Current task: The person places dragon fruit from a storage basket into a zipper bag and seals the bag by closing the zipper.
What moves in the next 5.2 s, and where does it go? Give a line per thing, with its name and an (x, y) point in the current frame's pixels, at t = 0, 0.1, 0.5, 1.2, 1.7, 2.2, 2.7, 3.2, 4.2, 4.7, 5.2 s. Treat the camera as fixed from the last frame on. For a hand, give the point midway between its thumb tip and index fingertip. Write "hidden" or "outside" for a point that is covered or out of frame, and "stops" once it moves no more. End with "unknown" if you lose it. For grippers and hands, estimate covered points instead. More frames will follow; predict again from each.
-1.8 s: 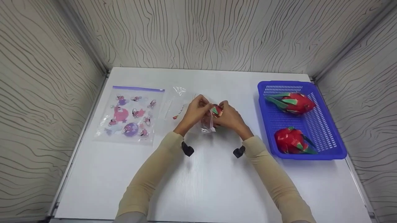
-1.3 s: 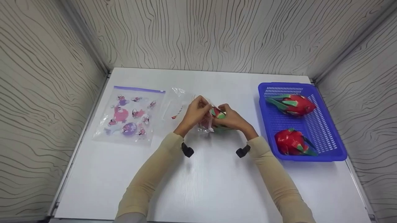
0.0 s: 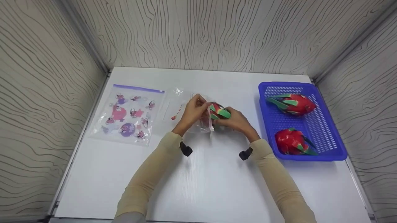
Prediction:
red dragon fruit with green tips: (215, 112) (216, 111) (215, 109) (212, 108) (208, 104) (206, 102) (207, 104) (209, 105) (211, 110) stops
right hand: (223, 122) (224, 121) (225, 117) (219, 117) (218, 115) (218, 114) (218, 113) (220, 113) (228, 111) (238, 106) (250, 102)

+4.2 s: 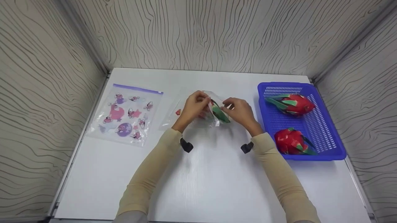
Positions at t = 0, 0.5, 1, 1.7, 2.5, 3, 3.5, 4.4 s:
right hand: (227, 111) (237, 106) (249, 102) (266, 99) (281, 99) (290, 99) (296, 101) (300, 107)

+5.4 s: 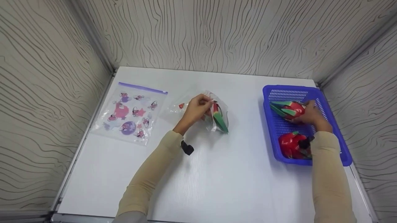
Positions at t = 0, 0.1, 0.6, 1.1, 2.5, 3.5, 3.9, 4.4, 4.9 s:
red dragon fruit with long green leaves: (296, 111) (296, 111) (295, 111) (295, 112) (294, 108) (299, 99) (298, 95) (288, 92) (275, 94)
right hand: (304, 116) (304, 116) (302, 118) (301, 118) (297, 116) (303, 105) (302, 101) (292, 98) (281, 100)

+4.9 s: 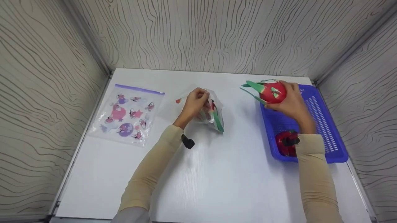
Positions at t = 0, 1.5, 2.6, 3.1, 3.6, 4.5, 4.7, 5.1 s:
red dragon fruit with long green leaves: (271, 93) (245, 100) (233, 100) (228, 101) (224, 101) stops
left hand: (213, 100) (207, 89) (212, 91) (214, 91) (215, 93) (219, 99) stops
right hand: (277, 99) (250, 105) (239, 106) (233, 106) (229, 106) stops

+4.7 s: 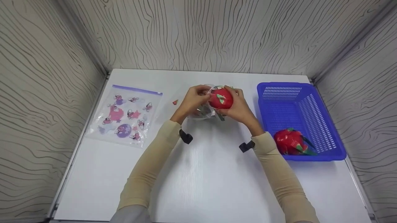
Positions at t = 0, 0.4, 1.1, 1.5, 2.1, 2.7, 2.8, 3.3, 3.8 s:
left hand: (216, 98) (217, 98) (216, 95) (214, 94) (215, 94) (215, 92) (215, 92) (212, 91) (211, 90)

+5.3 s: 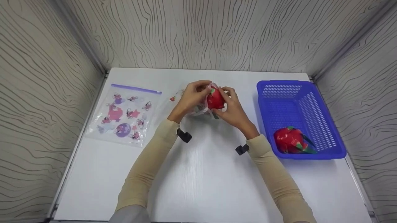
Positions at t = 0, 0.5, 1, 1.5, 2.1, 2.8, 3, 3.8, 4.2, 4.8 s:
red dragon fruit with long green leaves: (214, 99) (212, 100) (212, 102) (214, 104) (213, 105) (212, 106) (212, 107) (210, 108) (208, 109) (209, 106)
left hand: (216, 91) (218, 92) (217, 91) (218, 92) (218, 92) (217, 92) (218, 92) (217, 92) (214, 90) (208, 85)
right hand: (220, 104) (219, 106) (228, 104) (226, 102) (224, 101) (225, 104) (224, 105) (223, 106) (221, 107) (225, 101)

